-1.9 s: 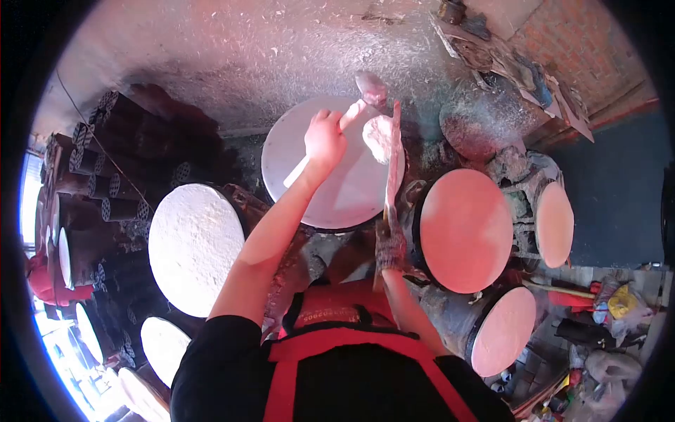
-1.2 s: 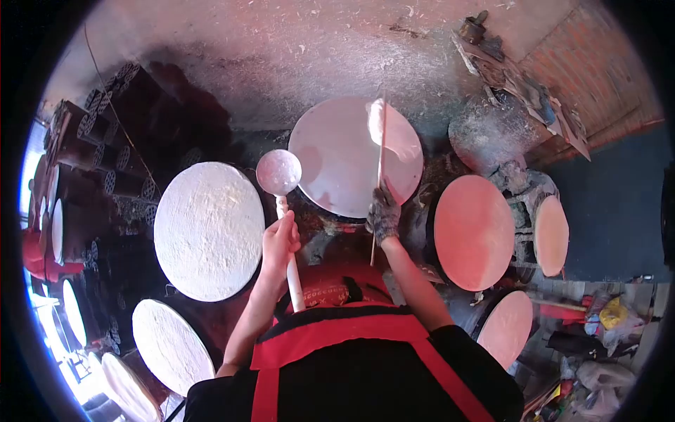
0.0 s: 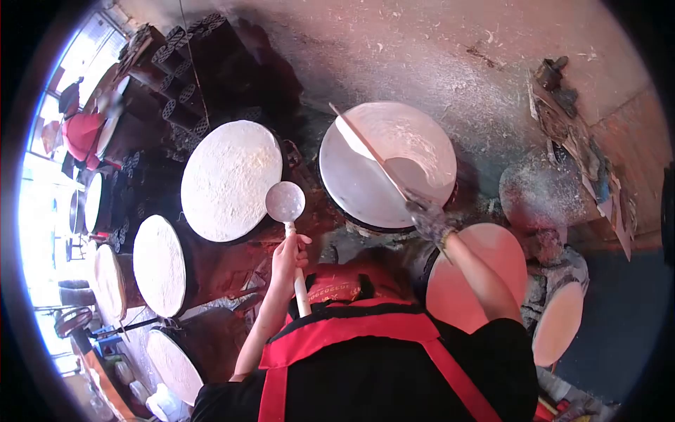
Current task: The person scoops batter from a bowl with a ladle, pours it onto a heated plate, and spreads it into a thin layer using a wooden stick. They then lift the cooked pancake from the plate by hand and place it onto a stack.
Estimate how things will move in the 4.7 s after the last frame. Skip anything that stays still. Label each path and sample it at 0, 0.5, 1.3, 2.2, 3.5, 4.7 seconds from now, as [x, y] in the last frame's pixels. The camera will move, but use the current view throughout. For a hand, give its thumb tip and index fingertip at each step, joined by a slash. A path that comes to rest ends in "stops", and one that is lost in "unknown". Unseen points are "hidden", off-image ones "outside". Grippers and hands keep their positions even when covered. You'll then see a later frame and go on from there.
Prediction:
metal ladle with white handle: [290, 234] [302, 257] [293, 253] [210, 282] [296, 290] [294, 275]
long flat wooden stick: [385, 172] [386, 174] [386, 201] [322, 210] [394, 234] [421, 238]
left hand: [293, 232]/[305, 241] [304, 256]/[317, 263] [296, 255]/[305, 265] [215, 288]/[226, 296] [303, 294]/[313, 302] [299, 282]/[304, 285]
right hand: [412, 203]/[408, 192] [435, 202]/[427, 194] [403, 244]/[406, 233] [310, 227]/[307, 227] [396, 265]/[391, 266] [407, 236]/[415, 225]

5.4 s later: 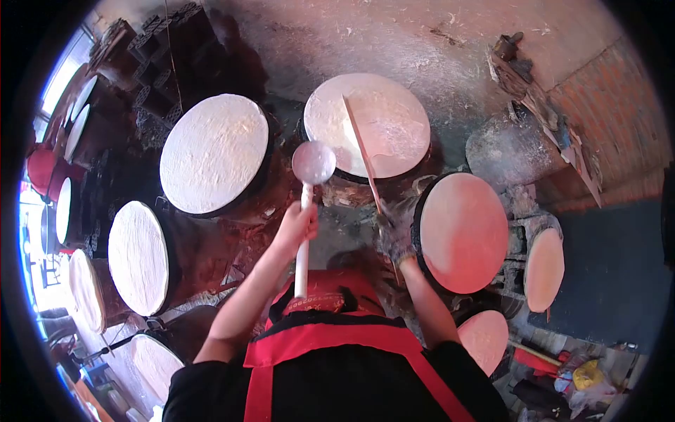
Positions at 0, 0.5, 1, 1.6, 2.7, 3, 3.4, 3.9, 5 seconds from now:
metal ladle with white handle: [307, 200] [339, 158] [312, 200] [241, 341] outside outside outside outside outside
long flat wooden stick: [370, 181] [359, 185] [396, 181] [203, 244] [136, 386] [108, 400] hidden [103, 327] outside
thin round pancake: [156, 364] [156, 364] [156, 364] [156, 364] [188, 369] [171, 378] [64, 324] [88, 290] [88, 290]
left hand: [316, 206]/[312, 211] [347, 159]/[349, 159] [320, 200]/[322, 202] [243, 338]/[244, 339] outside outside outside outside outside
right hand: [382, 214]/[384, 203] [368, 214]/[363, 208] [395, 215]/[396, 206] [248, 266]/[247, 256] [137, 369]/[135, 361] [116, 387]/[116, 380] unknown

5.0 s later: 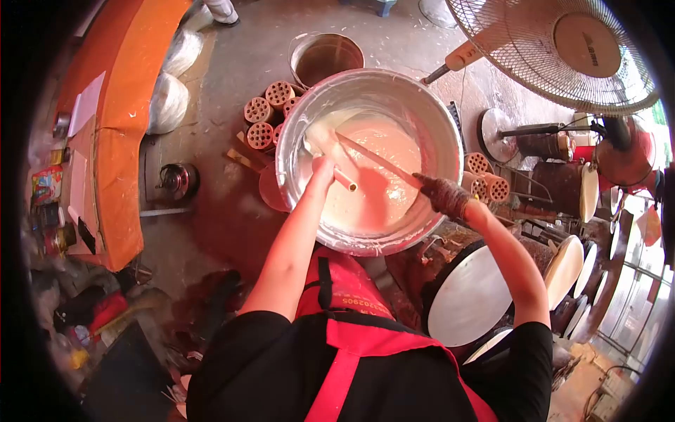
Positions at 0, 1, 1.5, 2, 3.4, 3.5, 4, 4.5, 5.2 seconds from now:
metal ladle with white handle: [329, 160] [391, 149] [414, 191] [622, 368] [490, 358] [487, 350] [536, 363] [450, 345] [427, 334]
long flat wooden stick: [392, 169] [417, 204] [417, 240] [523, 307] [488, 369] [480, 364] [476, 347] [470, 337] [478, 324]
left hand: [331, 159]/[331, 158] [389, 147]/[390, 138] [421, 194]/[413, 198] [626, 370]/[595, 318] [484, 360]/[490, 354] [482, 352]/[486, 347] [534, 368]/[531, 362] [444, 355]/[437, 356] [426, 341]/[428, 340]
right hand: [428, 199]/[416, 179] [420, 249]/[421, 238] [416, 298]/[424, 279] [466, 356]/[486, 323] [466, 383]/[476, 376] [456, 380]/[464, 373] [447, 359]/[457, 356] [455, 340]/[461, 336] [465, 332]/[472, 327]

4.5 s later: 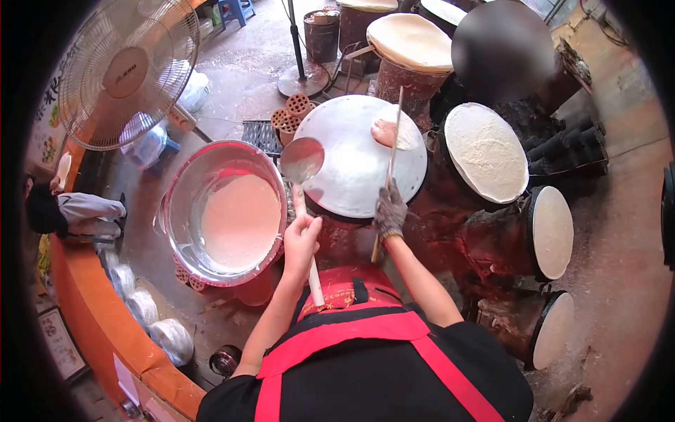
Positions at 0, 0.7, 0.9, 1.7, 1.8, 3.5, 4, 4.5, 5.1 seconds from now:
metal ladle with white handle: [302, 209] [284, 230] [300, 228] [343, 258] [344, 260] [268, 308] [257, 335] [275, 333] [308, 318]
long flat wooden stick: [391, 171] [368, 159] [370, 164] [387, 147] [383, 160] [308, 180] [316, 217] [310, 219] [369, 223]
left hand: [320, 218]/[316, 227] [293, 234]/[304, 230] [308, 230]/[318, 230] [349, 255]/[348, 246] [349, 257]/[348, 247] [272, 309]/[282, 303] [258, 336]/[268, 329] [277, 333]/[288, 328] [305, 317]/[322, 312]
right hand: [383, 192]/[389, 182] [369, 177]/[375, 166] [384, 182]/[386, 171] [411, 159]/[407, 152] [404, 168]/[397, 161] [308, 217]/[313, 205] [315, 225]/[312, 226] [322, 224]/[320, 227] [384, 241]/[381, 244]

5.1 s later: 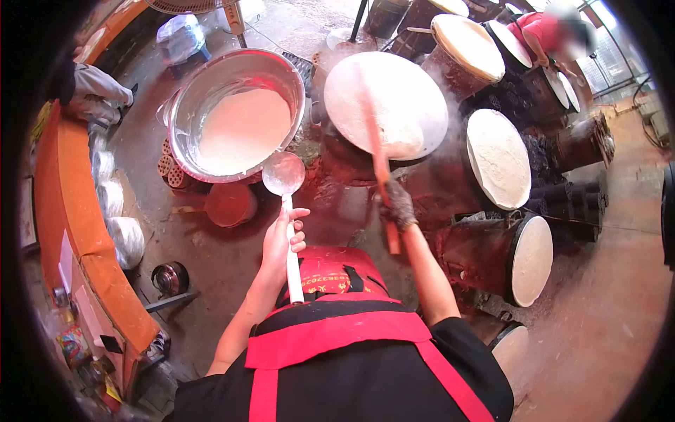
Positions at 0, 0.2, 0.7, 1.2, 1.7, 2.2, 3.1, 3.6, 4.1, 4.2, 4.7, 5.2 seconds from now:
metal ladle with white handle: [288, 214] [313, 208] [363, 198] [369, 169] [360, 174] [374, 134] [297, 151] [392, 164] [466, 161] [468, 156] [433, 91] [417, 55]
long flat wooden stick: [379, 158] [415, 149] [442, 130] [411, 139] [440, 134] [412, 159] [352, 157] [473, 144] [514, 123] [528, 104] [552, 63] [509, 81]
thin round pancake: [498, 158] [498, 158] [498, 158] [498, 158] [498, 158] [498, 158] [498, 158] [498, 158] [518, 146] [516, 116] [497, 41] [466, 46]
left hand: [286, 212]/[305, 213] [313, 206]/[330, 208] [365, 198]/[373, 194] [372, 175]/[378, 180] [368, 182]/[367, 185] [380, 139]/[377, 140] [303, 157]/[301, 160] [390, 166]/[396, 167] [466, 161]/[469, 163] [468, 157]/[470, 159] [437, 94]/[437, 97] [421, 59]/[420, 62]
right hand: [386, 181]/[381, 184] [406, 174]/[405, 176] [441, 148]/[437, 151] [417, 154]/[418, 147] [433, 146]/[434, 141] [413, 183]/[411, 177] [374, 200]/[381, 188] [485, 175]/[493, 168] [535, 146]/[534, 148] [548, 123]/[547, 126] [531, 51]/[531, 54] [496, 80]/[493, 85]

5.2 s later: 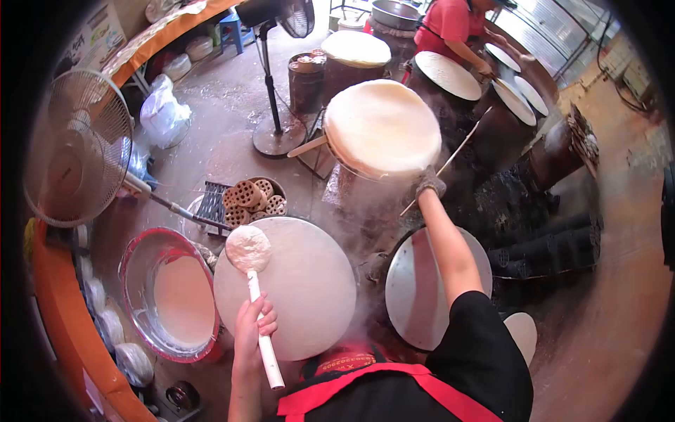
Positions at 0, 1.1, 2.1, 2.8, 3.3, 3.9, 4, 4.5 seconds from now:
metal ladle with white handle: [255, 290] [484, 310] [375, 378] [379, 381] [408, 386] [404, 386] [399, 388] [403, 393]
long flat wooden stick: [447, 161] [486, 343] [467, 294] [455, 310] [457, 320] [467, 320] [478, 296] [453, 311]
left hand: [260, 299]/[263, 296] [481, 318]/[477, 313] [385, 392]/[380, 399] [383, 387]/[383, 397] [419, 389]/[422, 383] [405, 393]/[408, 389] [404, 392]/[406, 389] [409, 397]/[408, 394]
right hand: [430, 167]/[427, 176] [469, 373]/[479, 361] [461, 304]/[470, 294] [455, 328]/[457, 317] [466, 339]/[465, 326] [479, 330]/[474, 321] [481, 313]/[476, 305] [475, 327]/[468, 319]

